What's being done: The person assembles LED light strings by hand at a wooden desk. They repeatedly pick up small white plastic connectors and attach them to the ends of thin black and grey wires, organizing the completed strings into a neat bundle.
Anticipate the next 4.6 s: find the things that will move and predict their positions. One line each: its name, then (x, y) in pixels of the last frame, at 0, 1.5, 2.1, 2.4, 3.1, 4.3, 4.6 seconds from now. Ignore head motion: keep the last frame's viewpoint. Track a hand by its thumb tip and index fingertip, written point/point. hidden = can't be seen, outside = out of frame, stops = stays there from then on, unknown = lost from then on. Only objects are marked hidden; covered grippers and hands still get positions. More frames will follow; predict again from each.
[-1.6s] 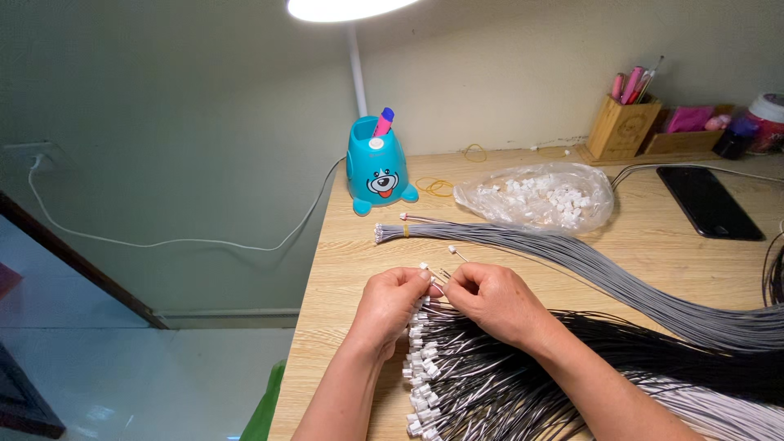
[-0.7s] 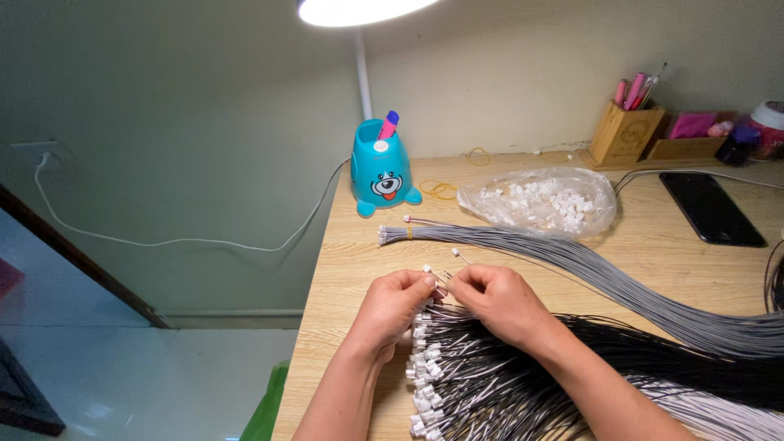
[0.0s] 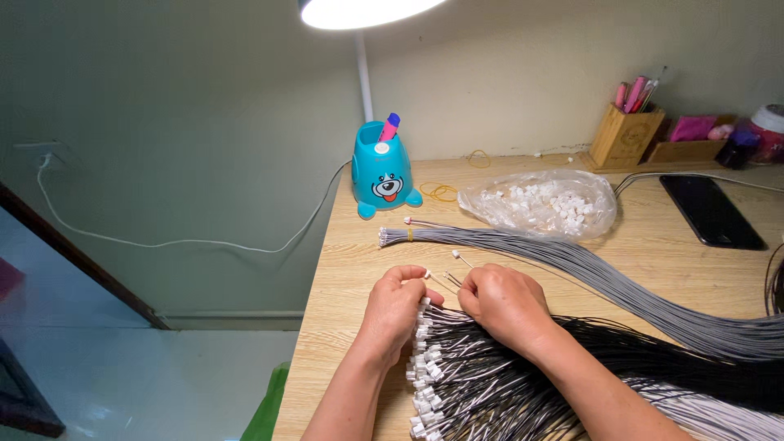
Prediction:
left hand: (425, 295)/(432, 277) (426, 279)/(432, 269) (425, 278)/(432, 268) (423, 273)/(431, 274) stops
right hand: (461, 292)/(472, 303) (467, 286)/(475, 292) (468, 280)/(469, 279) (461, 276)/(460, 277) (454, 292)/(460, 299) stops

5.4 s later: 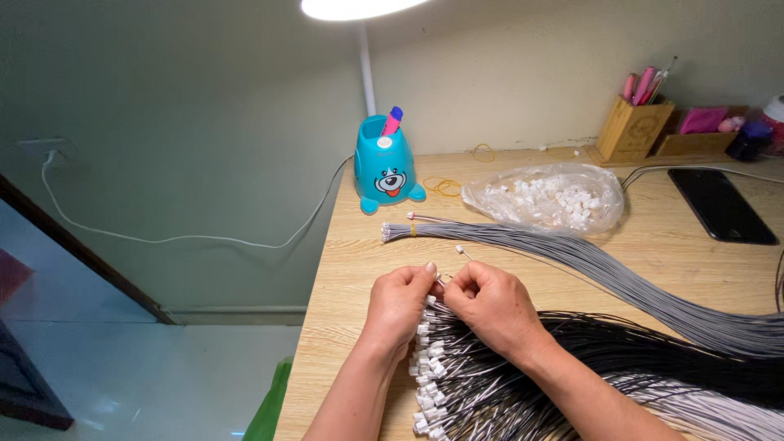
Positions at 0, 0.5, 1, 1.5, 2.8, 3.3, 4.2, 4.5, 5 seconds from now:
white wire with connector: (461, 250) (461, 250) (461, 250) (461, 250) (448, 254) (446, 259) (452, 261) stops
white wire with connector: (437, 277) (441, 278) (431, 296) hidden hidden hidden hidden hidden hidden
single black wire: hidden hidden (476, 294) (458, 290) (482, 246) (464, 262) stops
left hand: (433, 264)/(440, 280) (436, 265)/(442, 278) (438, 282)/(438, 288) (436, 292)/(441, 283) (445, 252)/(450, 248) (441, 250)/(446, 253) (448, 253)/(452, 256) stops
right hand: (447, 289)/(453, 295) (445, 289)/(451, 295) (491, 255)/(486, 250) (471, 294)/(479, 303) (485, 256)/(481, 258) (470, 265)/(470, 276) (477, 270)/(482, 282) (476, 271)/(480, 281) (471, 270)/(475, 281)

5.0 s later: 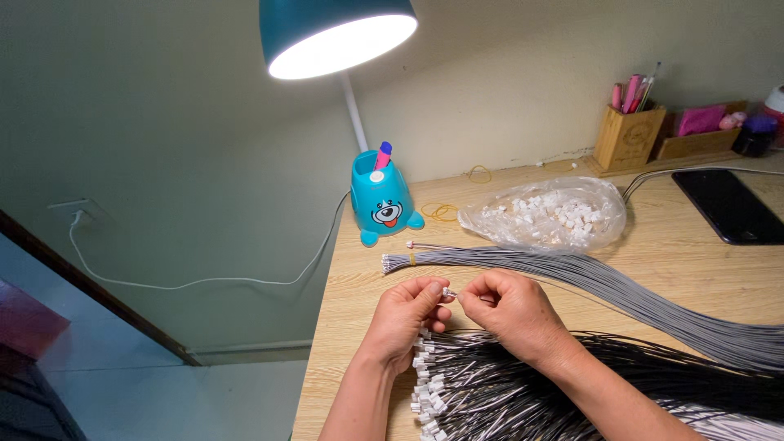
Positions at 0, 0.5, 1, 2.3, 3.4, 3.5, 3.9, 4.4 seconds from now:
black and white wire bundle with connectors: (527, 376) (527, 376) (527, 376) (601, 384) (553, 367) (552, 364) (565, 362) (570, 357)
left hand: (441, 284)/(447, 285) (446, 288)/(450, 288) (447, 289)/(450, 291) outside/(470, 387) outside/(366, 346) (350, 398)/(358, 320) (338, 337)/(366, 288) (401, 273)/(399, 245)
right hand: (466, 298)/(471, 309) (466, 301)/(470, 311) (467, 303)/(468, 312) (680, 430)/(664, 364) (513, 408)/(519, 309) (504, 414)/(505, 313) (501, 388)/(497, 310) (610, 286)/(609, 262)

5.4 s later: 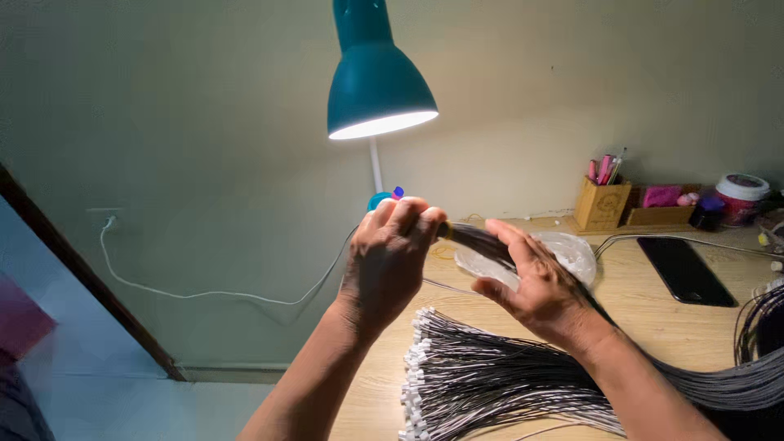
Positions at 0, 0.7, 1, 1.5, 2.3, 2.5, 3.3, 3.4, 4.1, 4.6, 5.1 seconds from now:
grey wire bundle: (576, 292) (580, 351) (590, 350) (600, 355) (602, 352) (606, 354) (618, 357) (616, 355) (607, 361) (608, 356) (599, 354)
yellow rubber band: (447, 230) (447, 230) (451, 320) (466, 332) (473, 326) (482, 332) (499, 331) (492, 332) (464, 371) (483, 345) (462, 399)
left hand: (436, 230)/(438, 222) (415, 334)/(412, 324) (448, 334)/(445, 333) (455, 338)/(454, 344) (445, 335)/(450, 341) (448, 357)/(445, 371) (458, 352)/(473, 384) (443, 361)/(461, 381) (412, 323)/(416, 327) (411, 369)/(418, 373) (441, 370)/(442, 366)
right hand: (474, 282)/(489, 229) (478, 351)/(483, 324) (491, 362)/(501, 337) (495, 384)/(508, 359) (510, 372)/(523, 343) (529, 370)/(536, 341) (554, 373)/(558, 343) (548, 369)/(553, 338) (534, 409)/(526, 374) (543, 377)/(545, 345) (530, 412)/(516, 382)

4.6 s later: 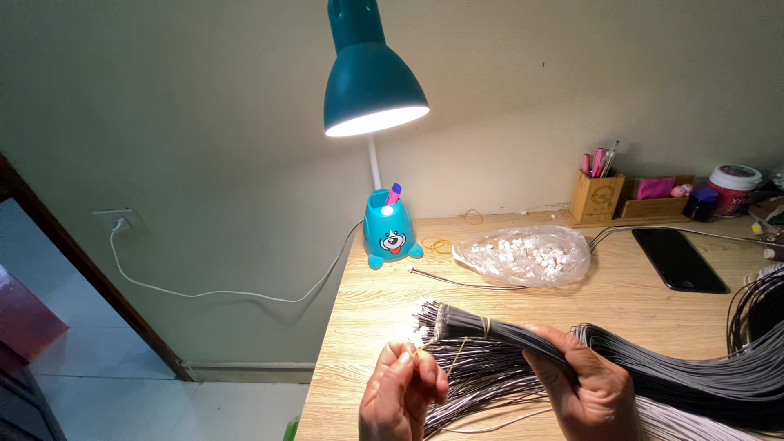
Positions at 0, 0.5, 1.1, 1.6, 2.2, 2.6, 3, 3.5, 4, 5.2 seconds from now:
yellow rubber band: (475, 333) (452, 381) (452, 392) (462, 363) (465, 335) (459, 338) (484, 327) (488, 318) (481, 319) (377, 275)
left hand: (406, 356)/(414, 360) (434, 355)/(435, 350) (438, 381)/(438, 387) (438, 333)/(438, 354) (406, 336)/(398, 347) (451, 373)/(400, 387) (447, 328)/(443, 301) (468, 323)/(460, 327) (381, 303)/(385, 307) (370, 282)/(378, 280)
right hand: (530, 361)/(533, 331) (517, 393)/(504, 365) (505, 400)/(497, 371) (517, 384)/(499, 362) (531, 363)/(519, 341) (522, 360)/(509, 347) (540, 359)/(538, 379) (538, 352)/(538, 375) (530, 355)/(514, 341) (551, 353)/(539, 353)

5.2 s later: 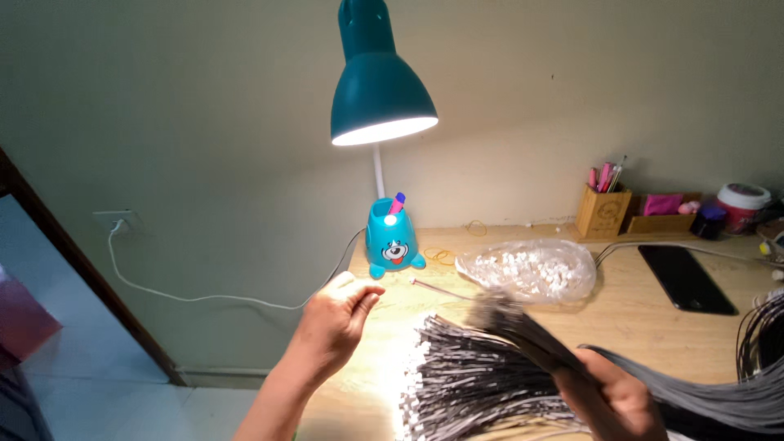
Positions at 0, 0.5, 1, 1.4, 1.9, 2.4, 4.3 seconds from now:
grey wire bundle: (600, 360) (589, 348) (579, 337) (669, 372) (589, 276) (634, 254) (727, 226)
yellow rubber band: (383, 290) (427, 250) (441, 250) stops
left hand: (375, 295)/(383, 293) (429, 252)/(429, 248) (418, 246)/(426, 234) (466, 388)/(476, 306) (429, 239)/(429, 242) (448, 275)/(434, 279) unknown

